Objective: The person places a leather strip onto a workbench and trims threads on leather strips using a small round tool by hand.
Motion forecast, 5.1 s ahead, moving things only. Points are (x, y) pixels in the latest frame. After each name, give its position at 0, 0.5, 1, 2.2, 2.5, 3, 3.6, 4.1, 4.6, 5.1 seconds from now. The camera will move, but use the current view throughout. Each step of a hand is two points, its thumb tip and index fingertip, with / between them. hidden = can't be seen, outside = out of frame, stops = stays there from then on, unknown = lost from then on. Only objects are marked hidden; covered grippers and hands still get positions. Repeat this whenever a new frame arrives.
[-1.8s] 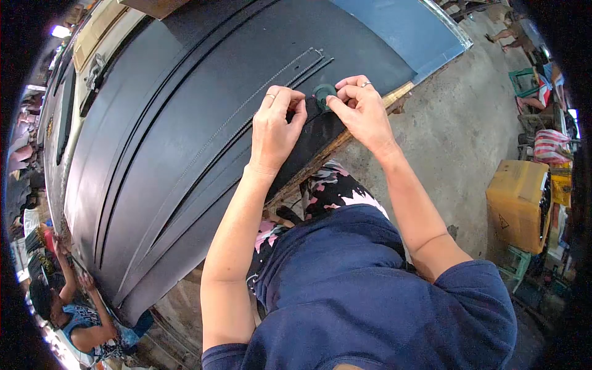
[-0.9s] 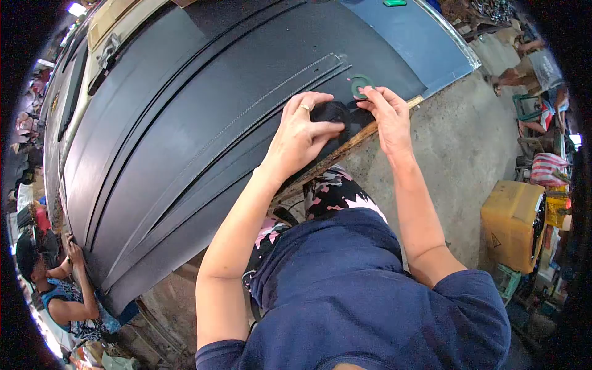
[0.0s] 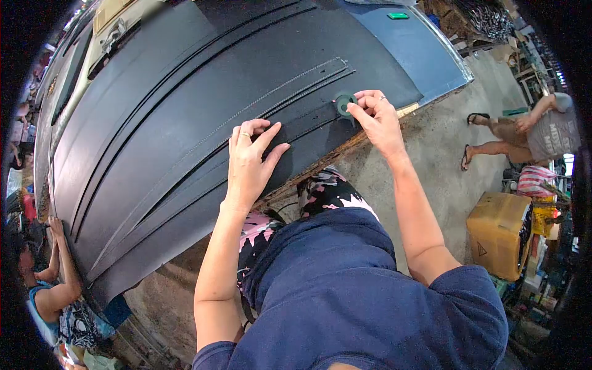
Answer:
small round green tool: (345, 105) (357, 92) (323, 104) outside (357, 37) (396, 70) (412, 87) (446, 101) (428, 86) (376, 95)
long black stitched leather strip: (204, 187) (160, 228) (141, 238) (170, 104) (313, 26) stops
long black stitched leather strip: (208, 150) (208, 150) (208, 150) (208, 150) (208, 150) (223, 138) (258, 139) (268, 132) stops
left hand: (284, 147)/(278, 125) (286, 152)/(274, 133) (289, 140)/(282, 132) (80, 205)/(65, 184) (242, 111)/(243, 90) (339, 85)/(332, 67) (366, 98)/(365, 86) (361, 91)/(359, 89) stops
right hand: (350, 106)/(359, 114) (368, 102)/(361, 96) (338, 108)/(321, 102) outside (361, 37)/(356, 44) (402, 77)/(395, 76) (419, 93)/(417, 87) (453, 99)/(447, 91) (437, 92)/(431, 90) (382, 100)/(385, 105)

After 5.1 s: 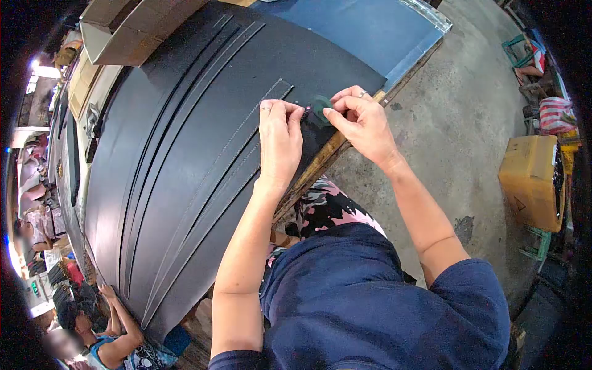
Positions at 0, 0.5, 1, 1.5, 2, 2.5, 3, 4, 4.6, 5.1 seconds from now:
small round green tool: (320, 108) (318, 111) (323, 110) (320, 111) (327, 105) (331, 83) (313, 92) (307, 103) stops
long black stitched leather strip: (217, 199) (215, 197) (215, 197) (209, 201) (204, 215) (192, 242) (192, 240) (206, 204) stops
left hand: (299, 109)/(294, 111) (299, 109)/(295, 112) (291, 107)/(287, 111) (298, 136)/(291, 130) (293, 105)/(293, 96) (291, 112)/(291, 109) (288, 113)/(285, 114) (291, 110)/(286, 109) stops
right hand: (328, 112)/(335, 115) (326, 114)/(334, 116) (328, 113)/(336, 117) (326, 116)/(335, 118) (332, 109)/(338, 112) (342, 86)/(340, 87) (321, 90)/(325, 88) (313, 104)/(321, 106) stops

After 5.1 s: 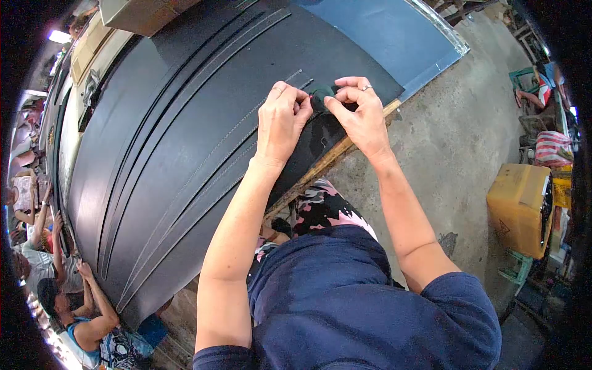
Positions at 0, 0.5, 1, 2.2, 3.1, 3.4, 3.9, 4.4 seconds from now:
small round green tool: (323, 99) (323, 97) (324, 98) (359, 94) (352, 92) (354, 92) (339, 102) (335, 104)
long black stitched leather strip: (208, 185) (206, 186) (205, 188) (192, 212) (199, 201) (189, 213) (211, 194) (210, 195)
left hand: (307, 101)/(303, 100) (304, 112)/(301, 108) (306, 130)/(299, 116) (317, 103)/(320, 96) (315, 104)/(316, 93) (324, 103)/(320, 96) (319, 105)/(316, 103) (318, 104)/(315, 101)
right hand: (328, 100)/(336, 105) (330, 99)/(336, 104) (331, 98)/(337, 101) (365, 94)/(363, 98) (356, 95)/(357, 100) (360, 94)/(360, 99) (344, 104)/(351, 109) (340, 106)/(347, 111)

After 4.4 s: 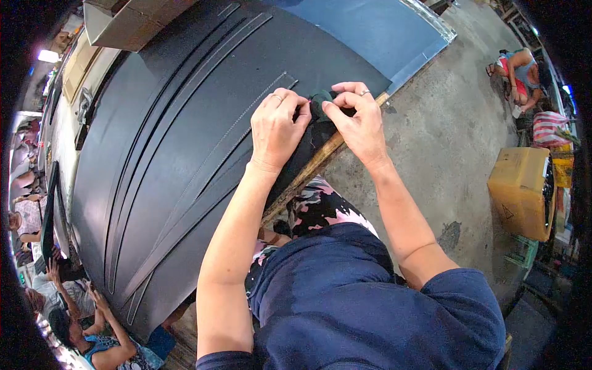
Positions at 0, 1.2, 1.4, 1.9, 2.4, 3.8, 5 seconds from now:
small round green tool: (321, 104) (318, 105) (319, 105) (320, 104) (347, 102) (331, 116) (333, 117)
left hand: (304, 105)/(302, 103) (301, 107)/(298, 105) (299, 108)/(296, 106) (295, 125)/(285, 124) (313, 122)/(315, 106) (308, 120)/(305, 120) (303, 122)/(303, 117)
right hand: (326, 105)/(334, 110) (324, 107)/(332, 111) (326, 106)/(334, 110) (326, 107)/(334, 109) (353, 102)/(356, 110) (338, 119)/(346, 122) (343, 117)/(348, 121)

